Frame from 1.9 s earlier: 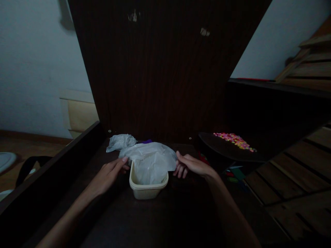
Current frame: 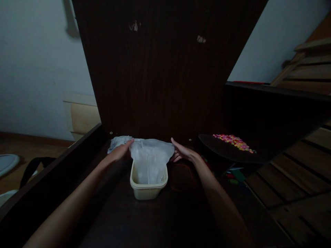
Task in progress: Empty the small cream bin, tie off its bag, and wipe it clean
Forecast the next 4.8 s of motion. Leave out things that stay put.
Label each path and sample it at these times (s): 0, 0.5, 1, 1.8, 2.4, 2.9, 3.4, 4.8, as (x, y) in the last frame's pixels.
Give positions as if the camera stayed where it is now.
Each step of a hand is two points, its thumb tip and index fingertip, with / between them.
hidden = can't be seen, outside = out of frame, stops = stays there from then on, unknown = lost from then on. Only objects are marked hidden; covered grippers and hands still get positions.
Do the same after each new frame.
white plastic bin bag: (150, 157) (153, 146) (159, 144) (158, 148) (160, 158) (162, 151) (160, 152) (155, 158)
left hand: (134, 139)/(132, 148) (151, 118)/(153, 118) (153, 125)/(149, 126) (161, 144)/(165, 136) (175, 154)/(170, 132) (161, 150)/(162, 154) (163, 144)/(160, 150) (167, 146)/(160, 152)
right hand: (170, 139)/(168, 154) (154, 136)/(155, 121) (177, 115)/(174, 115) (189, 123)/(198, 115) (170, 139)/(157, 128) (178, 137)/(168, 137) (183, 143)/(174, 144) (170, 150)/(176, 115)

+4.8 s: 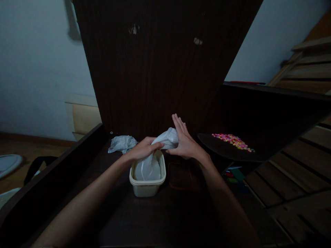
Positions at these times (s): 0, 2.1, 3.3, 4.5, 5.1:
white plastic bin bag: (154, 156) (161, 180) (151, 152) (149, 159) (148, 158)
left hand: (165, 145)/(159, 150) (174, 163)/(157, 160) (154, 172)/(169, 167) (135, 178)/(142, 181) (138, 181)/(142, 188)
right hand: (169, 148)/(174, 115) (156, 147)/(154, 152) (156, 146)/(160, 135) (154, 159)/(157, 140) (154, 150)/(154, 142)

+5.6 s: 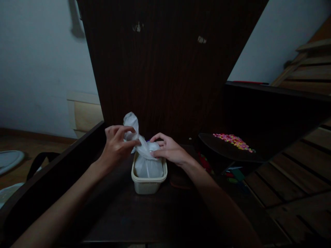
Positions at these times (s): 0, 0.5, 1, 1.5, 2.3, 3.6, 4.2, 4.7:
white plastic bin bag: (146, 154) (151, 155) (153, 157) (153, 158) (153, 155) (154, 158) stops
left hand: (133, 139)/(138, 144) (155, 147)/(157, 140) (155, 153)/(153, 154) (152, 158)/(153, 157) (151, 156)/(158, 150) (155, 154)/(152, 145) (153, 150)/(153, 144) (150, 148)/(155, 146)
right hand: (150, 156)/(152, 143) (152, 154)/(151, 144) (157, 148)/(149, 138) (157, 153)/(146, 145) (158, 156)/(152, 145) (160, 150)/(161, 139) (161, 149)/(160, 140) (160, 154)/(158, 144)

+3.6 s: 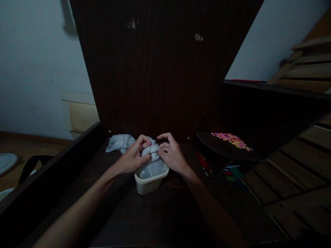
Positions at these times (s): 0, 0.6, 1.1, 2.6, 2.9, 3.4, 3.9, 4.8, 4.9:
left hand: (153, 156)/(150, 147) (151, 152)/(151, 145) (148, 149)/(153, 147) (146, 151)/(149, 144) (146, 152)/(153, 148) (146, 152)/(152, 144) (148, 153)/(149, 144) (148, 156)/(153, 146) (148, 157)/(153, 146)
right hand: (158, 151)/(158, 140) (158, 150)/(158, 141) (157, 155)/(155, 145) (157, 149)/(154, 139) (156, 152)/(152, 142) (156, 155)/(152, 145) (157, 148)/(156, 144) (154, 148)/(153, 147) (154, 148)/(152, 146)

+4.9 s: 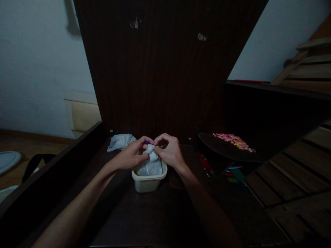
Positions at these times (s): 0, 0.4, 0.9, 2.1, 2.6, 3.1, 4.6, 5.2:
left hand: (149, 157)/(154, 146) (154, 153)/(148, 142) (151, 146)/(147, 137) (148, 149)/(144, 138) (150, 153)/(145, 137) (149, 153)/(141, 137) (153, 157)/(153, 150) (151, 155)/(151, 152)
right hand: (155, 148)/(154, 146) (155, 148)/(156, 147) (147, 153)/(150, 150) (153, 155)/(151, 150) (151, 157)/(152, 149) (149, 158)/(150, 145) (159, 141)/(160, 142) (157, 143)/(158, 134)

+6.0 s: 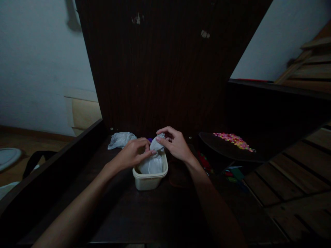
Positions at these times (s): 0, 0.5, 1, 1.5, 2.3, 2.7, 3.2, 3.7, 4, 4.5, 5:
white plastic bin bag: (154, 157) (154, 155) (154, 155) (157, 152) (154, 149) (169, 130) (185, 135) (179, 141) (177, 140) (175, 141) (174, 137)
small cream bin: (150, 173) (150, 173) (150, 173) (150, 173) (150, 173) (150, 173) (150, 166) (151, 163) (151, 161) (150, 164) (149, 168)
left hand: (155, 152)/(148, 154) (156, 154)/(155, 145) (159, 151)/(161, 144) (160, 153)/(158, 153) (159, 141)/(156, 135) (143, 141)/(143, 136) (144, 162)/(144, 148) (139, 161)/(142, 147) (134, 169)/(138, 145) (144, 190)/(141, 149) (143, 194)/(139, 152)
right hand: (156, 138)/(156, 134) (160, 130)/(158, 132) (157, 132)/(155, 132) (164, 126)/(163, 123) (150, 150)/(149, 149) (172, 116)/(174, 121) (186, 123)/(190, 130) (187, 136)/(190, 136) (172, 146)/(178, 135) (171, 144)/(179, 136) (156, 141)/(155, 141)

